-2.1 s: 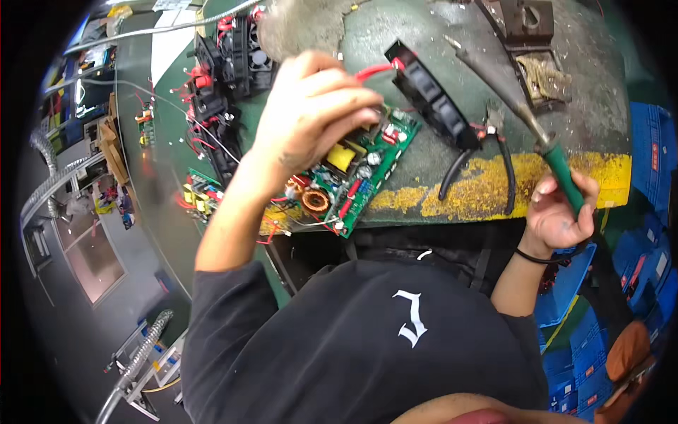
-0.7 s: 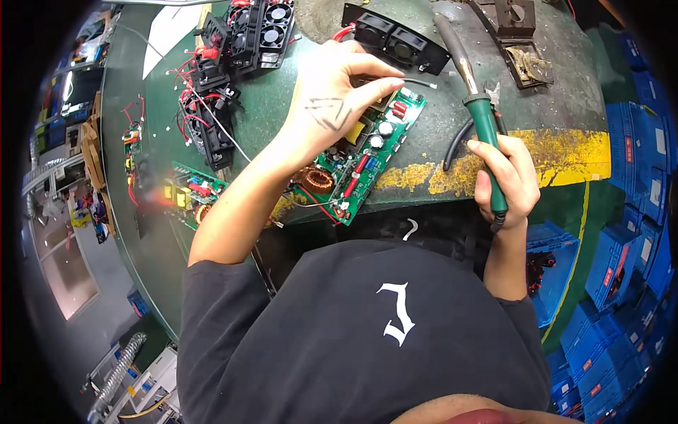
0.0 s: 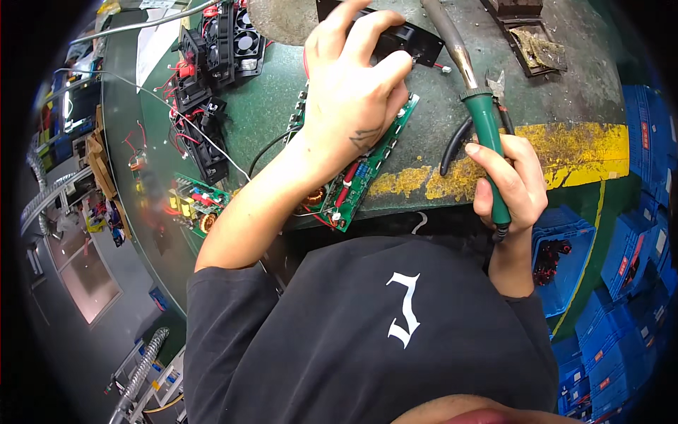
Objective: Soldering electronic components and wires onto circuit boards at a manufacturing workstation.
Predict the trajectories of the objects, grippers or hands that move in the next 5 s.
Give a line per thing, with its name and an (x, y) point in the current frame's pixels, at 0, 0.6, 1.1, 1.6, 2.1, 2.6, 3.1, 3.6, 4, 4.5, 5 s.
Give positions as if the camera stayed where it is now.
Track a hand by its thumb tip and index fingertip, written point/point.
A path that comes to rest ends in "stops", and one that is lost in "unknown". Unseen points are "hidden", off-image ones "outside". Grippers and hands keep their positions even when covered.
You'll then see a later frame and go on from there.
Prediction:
green-handled soldering iron: (474, 87) (528, 158) (513, 151) (513, 147) (511, 147) (509, 150) (508, 149) (519, 152) (562, 151) (560, 111) (552, 109)
left hand: (400, 52)/(407, 51) (402, 57)/(406, 53) (401, 75)/(416, 54) (407, 55)/(415, 53) (406, 55)/(412, 51) (408, 57)/(410, 55) (410, 57)/(407, 55) (404, 76)/(410, 59) (406, 76)/(411, 61) (405, 77)/(409, 63) (401, 74)/(404, 66)
right hand: (478, 172)/(478, 143) (573, 256)/(557, 219) (563, 232)/(544, 199) (564, 227)/(544, 198) (561, 226)/(541, 198) (551, 233)/(540, 211) (546, 231)/(536, 214) (560, 236)/(543, 218) (595, 242)/(584, 223) (600, 197)/(584, 173) (598, 193)/(580, 169)

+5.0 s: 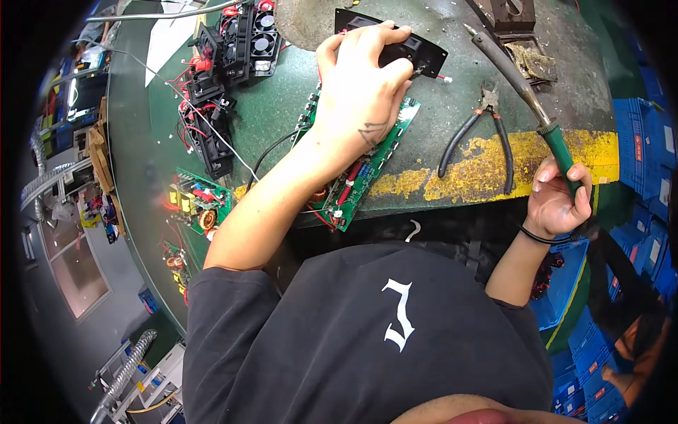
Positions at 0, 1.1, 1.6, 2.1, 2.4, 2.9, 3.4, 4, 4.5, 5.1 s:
green-handled soldering iron: (541, 117) (549, 105) (544, 84) (539, 97) (534, 103) (503, 100) (494, 120) (532, 173) (504, 178) (508, 175)
green circuit board with wired dual-fan panel: (360, 166) (349, 147) (349, 147) (349, 147) (349, 147) (349, 147) (349, 194) (314, 139) (317, 135) (321, 137)
left hand: (400, 84)/(403, 77) (261, 182)/(258, 170) (262, 170)/(261, 167) (237, 165)/(235, 158) (250, 162)/(250, 144) (362, 74)/(370, 61) (408, 104)/(406, 96) (412, 100)/(403, 97) stops
right hand: (587, 194)/(569, 173) (593, 188)/(580, 167) (596, 167)/(585, 142) (587, 172)/(573, 149) (581, 174)/(566, 151) (546, 183)/(531, 152) (523, 207)/(513, 180) (564, 276)/(546, 242) (540, 260)/(528, 242) (544, 256)/(531, 237)

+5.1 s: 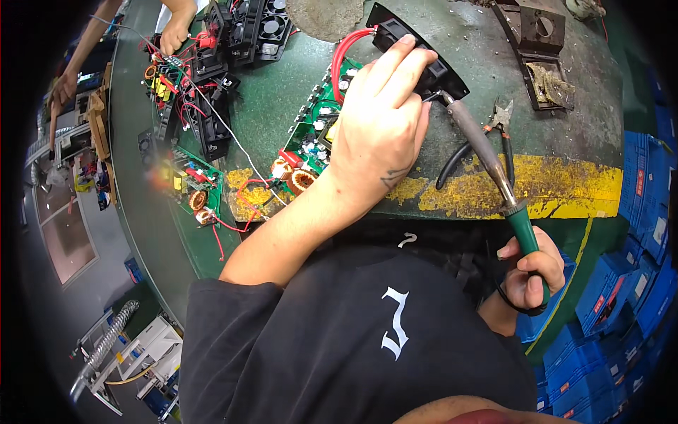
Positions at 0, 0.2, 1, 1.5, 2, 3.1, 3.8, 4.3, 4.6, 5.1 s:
green-handled soldering iron: (507, 195) (511, 193) (518, 179) (530, 170) (526, 173) (527, 167) (559, 196) (554, 180) (522, 204) (513, 196)
green circuit board with wired dual-fan panel: (320, 132) (323, 133) (333, 143) (347, 135) (343, 143) (352, 143) stops
smaller green circuit board with red wires and fan: (180, 292) (180, 292) (180, 292) (180, 292) (180, 292) (226, 348) (168, 264) (191, 238) stops
left hand: (423, 105)/(413, 103) (423, 106)/(413, 106) (429, 103)/(426, 95) (426, 99)/(421, 98) (408, 112)/(402, 96) (210, 344)/(210, 344) (140, 269)/(140, 263) (167, 229)/(159, 217) (246, 164)/(249, 128) (339, 145)/(350, 122)
right hand: (532, 282)/(522, 260) (536, 281)/(526, 259) (551, 268)/(540, 250) (568, 256)/(553, 242) (565, 257)/(549, 240) (570, 250)/(555, 232) (581, 278)/(571, 261) (586, 257)/(573, 247) (559, 283)/(541, 268) (548, 277)/(531, 260)

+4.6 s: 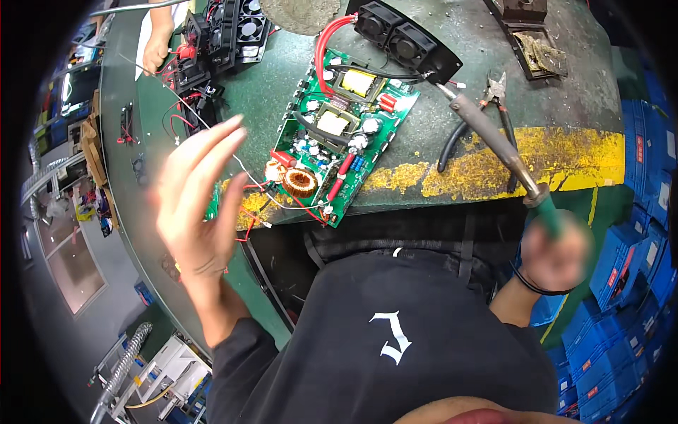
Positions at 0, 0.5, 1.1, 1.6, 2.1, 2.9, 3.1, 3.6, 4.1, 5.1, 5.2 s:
green-handled soldering iron: (528, 182) (518, 175) (520, 176) (524, 176) (520, 186) (530, 183) (534, 187) (529, 199) (520, 190) (514, 186) (514, 186)
green circuit board with wired dual-fan panel: (334, 136) (334, 136) (334, 136) (334, 136) (334, 136) (334, 136) (334, 136) (283, 131) (292, 126) stops
left hand: (234, 171)/(232, 133) (327, 139)/(336, 113) (332, 137)/(345, 109) (337, 129)/(361, 91) (358, 108)/(362, 88) (388, 82)/(390, 72) (399, 67)/(401, 58) (417, 71)/(414, 72) (427, 82)/(423, 79) (429, 73)/(429, 73) (431, 74)/(431, 74)
right hand: (574, 262)/(555, 248) (563, 257)/(543, 240) (563, 257)/(544, 241) (567, 255)/(547, 237) (564, 265)/(545, 251) (574, 262)/(556, 248) (575, 265)/(558, 251) (570, 281)/(554, 266) (559, 269)/(543, 257) (551, 267)/(537, 257) (550, 268)/(536, 258)

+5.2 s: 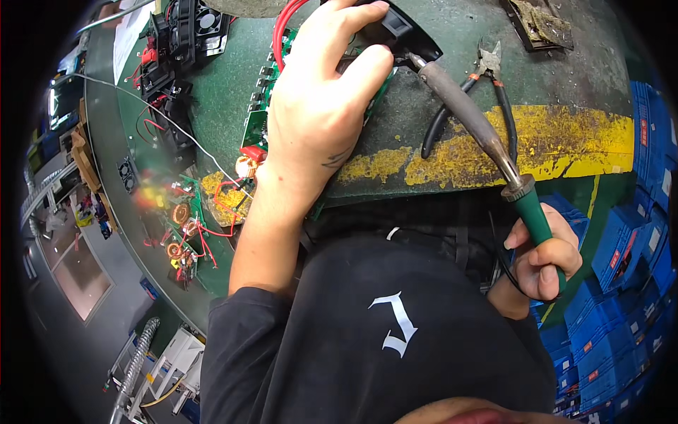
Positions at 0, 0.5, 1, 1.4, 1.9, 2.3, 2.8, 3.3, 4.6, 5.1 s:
green-handled soldering iron: (510, 173) (503, 179) (482, 186) (503, 182) (496, 180) (510, 192) (584, 173) (581, 176) (594, 170) (615, 85)
green circuit board with wired dual-fan panel: (257, 119) (258, 119) (255, 124) (260, 113) (259, 115) (257, 116) (256, 118) (356, 119) (357, 118) (179, 161)
smaller green circuit board with red wires and fan: (180, 260) (180, 260) (180, 260) (180, 260) (180, 260) (180, 260) (180, 260) (180, 260) (180, 260) (198, 296)
left hand: (405, 47)/(403, 48) (406, 45)/(404, 45) (395, 67)/(394, 68) (381, 56)/(385, 46) (398, 51)/(395, 51) (396, 47)/(393, 47) (398, 55)/(389, 54) (382, 54)/(385, 45) (302, 68)/(293, 53) (103, 310)/(99, 309)
right hand: (547, 269)/(532, 254) (529, 301)/(519, 260) (492, 319)/(503, 266) (507, 328)/(515, 264) (508, 314)/(513, 264) (525, 331)/(523, 272) (586, 282)/(582, 254) (585, 281)/(581, 253) (590, 285)/(592, 255) (632, 217)/(631, 179)

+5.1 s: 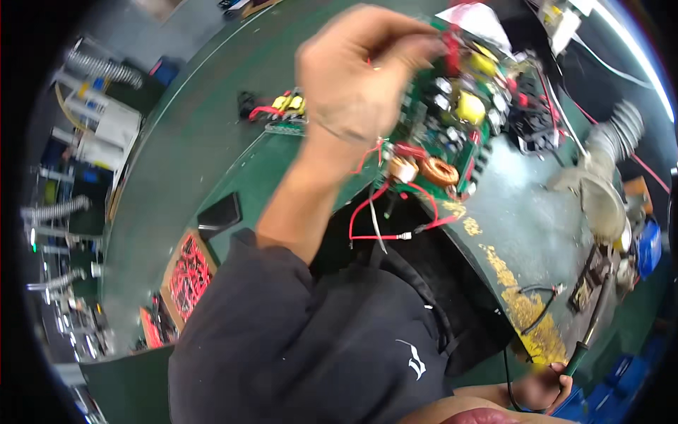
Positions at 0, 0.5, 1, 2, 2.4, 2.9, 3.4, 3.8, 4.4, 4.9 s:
green-handled soldering iron: (589, 331) (601, 284) (596, 275) (586, 305) (576, 329) (558, 364) (547, 377) (550, 370) (547, 371) (544, 373)
green circuit board with wired dual-fan panel: (445, 122) (387, 105) stops
green circuit board with wired dual-fan panel: (291, 109) (291, 109) (291, 109) (305, 92) outside (528, 207) (538, 247) (526, 242) (527, 244) (522, 239)
smaller green circuit board with red wires and fan: (231, 137) (188, 153) (175, 180) (171, 203) (171, 203) (171, 203) hidden hidden hidden hidden
left hand: (424, 44)/(422, 33) (158, 125)/(155, 129) (202, 131)/(198, 138) (255, 68)/(253, 68) (241, 8)/(239, 1) (511, 138)/(518, 127) (573, 239)/(573, 235) (560, 238)/(566, 230) (567, 233)/(584, 231) (574, 231)/(576, 223)
right hand: (556, 390)/(567, 372) (582, 359)/(589, 338) (584, 348)/(588, 326) (568, 367)/(568, 351) (549, 384)/(552, 370) (521, 415)/(529, 400) (514, 421)/(520, 407) (522, 415)/(525, 402) (519, 415)/(523, 402) (515, 417)/(520, 403)

